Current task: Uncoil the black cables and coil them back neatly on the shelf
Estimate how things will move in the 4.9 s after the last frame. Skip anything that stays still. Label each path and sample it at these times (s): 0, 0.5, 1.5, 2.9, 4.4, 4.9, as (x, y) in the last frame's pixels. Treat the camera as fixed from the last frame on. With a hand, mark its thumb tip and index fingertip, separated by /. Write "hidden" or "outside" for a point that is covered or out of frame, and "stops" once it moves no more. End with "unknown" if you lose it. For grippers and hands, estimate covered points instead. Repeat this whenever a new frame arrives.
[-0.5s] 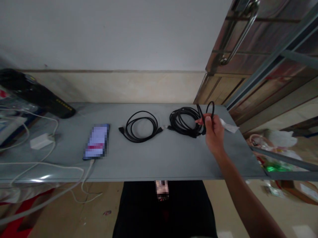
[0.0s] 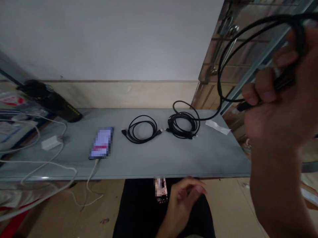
black cable: (201, 117) (247, 97) (184, 126) (176, 155) (148, 169) (151, 144)
left hand: (203, 186)/(205, 189) (162, 173)/(169, 166) (141, 189)/(149, 186) (111, 175)/(120, 167) (138, 164)/(148, 154) (138, 139)/(153, 135)

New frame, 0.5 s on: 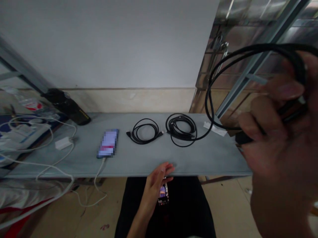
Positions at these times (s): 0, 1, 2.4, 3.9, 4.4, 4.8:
black cable: (219, 99) (184, 127) (176, 151) (152, 163) (154, 140) (145, 126)
left hand: (164, 167)/(170, 164) (145, 183)/(152, 182) (121, 166)/(127, 161) (144, 157)/(151, 151) (145, 134)/(156, 132) (140, 128)/(138, 126)
right hand: outside/(277, 68) (179, 142)/(181, 142) (226, 146)/(216, 148) (160, 171)/(156, 174) (150, 165)/(144, 160) (152, 138)/(152, 140)

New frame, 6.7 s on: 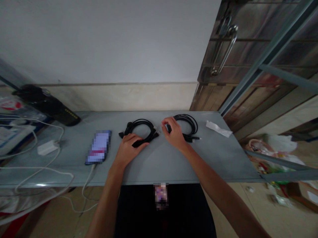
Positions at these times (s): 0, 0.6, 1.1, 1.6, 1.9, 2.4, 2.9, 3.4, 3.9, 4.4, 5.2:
black cable: (184, 127) (182, 126) (195, 125) (212, 113) (235, 100) (227, 128) (167, 154) (176, 159) (175, 161) (162, 161) (140, 140)
left hand: (148, 143)/(144, 141) (133, 134)/(134, 133) (133, 134)/(134, 133) (135, 135)/(135, 134) (143, 144)/(143, 141) (160, 167)/(161, 155) (124, 174)/(123, 158) (97, 179)/(96, 172) (102, 182)/(100, 168) (114, 171)/(130, 162) (133, 141)/(134, 136)
right hand: (164, 124)/(163, 125) (181, 137)/(180, 136) (205, 125)/(203, 129) (250, 105)/(240, 117) outside unknown

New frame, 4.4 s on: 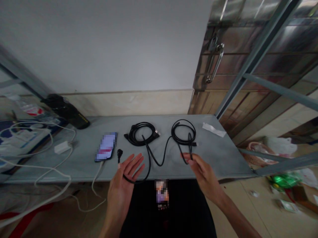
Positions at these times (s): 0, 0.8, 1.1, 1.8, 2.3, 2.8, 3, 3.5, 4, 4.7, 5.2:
black cable: (161, 153) (143, 137) (145, 130) (149, 127) (146, 128) (142, 131) stops
black cable: (184, 132) (184, 132) (184, 132) (184, 132) (184, 132) (184, 132) (186, 134) (195, 144) (181, 155) (178, 159) (173, 164)
left hand: (122, 161)/(134, 156) (137, 137)/(138, 134) (137, 134)/(131, 130) (150, 140)/(150, 138) (149, 140)/(150, 137) (149, 143)/(149, 138) (149, 142)/(148, 138) (150, 145)/(151, 143) (180, 166)/(183, 163) (109, 167)/(118, 161) (94, 170)/(102, 165)
right hand: (189, 160)/(183, 156) (143, 159)/(145, 152) (147, 144)/(149, 139) (151, 139)/(150, 138) (149, 140)/(149, 132) (164, 136)/(165, 128) (180, 146)/(184, 143) (185, 152)/(189, 155) (178, 166)/(175, 167) (231, 161)/(223, 162) (251, 160)/(240, 160)

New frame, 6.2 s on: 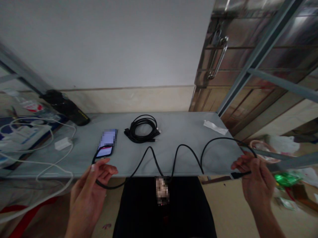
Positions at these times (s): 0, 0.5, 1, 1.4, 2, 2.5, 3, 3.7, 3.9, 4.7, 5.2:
black cable: hidden hidden hidden hidden hidden hidden hidden hidden hidden (159, 129) (177, 128)
black cable: hidden hidden hidden hidden hidden hidden hidden hidden hidden (159, 128) (177, 126)
black cable: (143, 129) (143, 129) (143, 129) (143, 129) (143, 129) hidden hidden hidden hidden (159, 127) (177, 125)
black cable: (173, 162) (173, 162) (176, 161) (154, 167) (147, 140) (143, 125) (144, 128) (149, 128) (150, 128) (159, 126) (177, 125)
left hand: (98, 166)/(107, 161) (100, 166)/(109, 161) (150, 160)/(152, 151) (148, 152)/(158, 148) (142, 138)/(151, 145) (135, 126)/(135, 124) (135, 129)/(132, 123) (139, 128)/(136, 122) (140, 128)/(139, 122) (137, 126)/(139, 125) (139, 129)/(141, 128)
right hand: (255, 159)/(243, 159) (255, 159)/(244, 159) (210, 159)/(195, 160) (173, 176)/(166, 174) (143, 178)/(147, 164) (148, 135)/(149, 132) (147, 139)/(148, 132) (151, 142)/(150, 138) (150, 142)/(150, 138) (152, 139)/(156, 135) (173, 136)/(177, 132)

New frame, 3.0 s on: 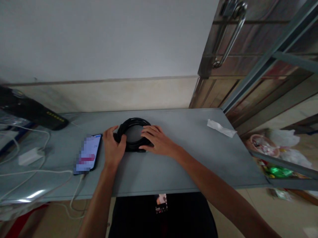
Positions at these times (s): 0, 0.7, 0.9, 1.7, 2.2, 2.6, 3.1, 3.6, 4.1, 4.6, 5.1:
black cable: hidden hidden hidden (154, 133) (176, 131) (177, 132) hidden hidden hidden hidden hidden
black cable: hidden hidden hidden (154, 132) (176, 129) (177, 131) hidden hidden hidden hidden hidden
black cable: hidden hidden hidden (154, 131) (176, 128) (177, 129) hidden hidden hidden hidden hidden
black cable: (135, 133) (142, 133) (142, 133) (154, 129) (176, 127) stops
left hand: (124, 135)/(120, 127) (128, 135)/(124, 126) (130, 135)/(127, 127) (125, 133)/(128, 131) (128, 136)/(131, 134) stops
right hand: (139, 148)/(140, 138) (144, 150)/(143, 146) (144, 151)/(143, 146) (146, 147)/(151, 141) (171, 143)/(176, 136) (196, 112)/(203, 124) (198, 113)/(202, 125) (199, 114)/(203, 126) (200, 113)/(204, 126) (198, 114)/(203, 126) (194, 116)/(201, 129)

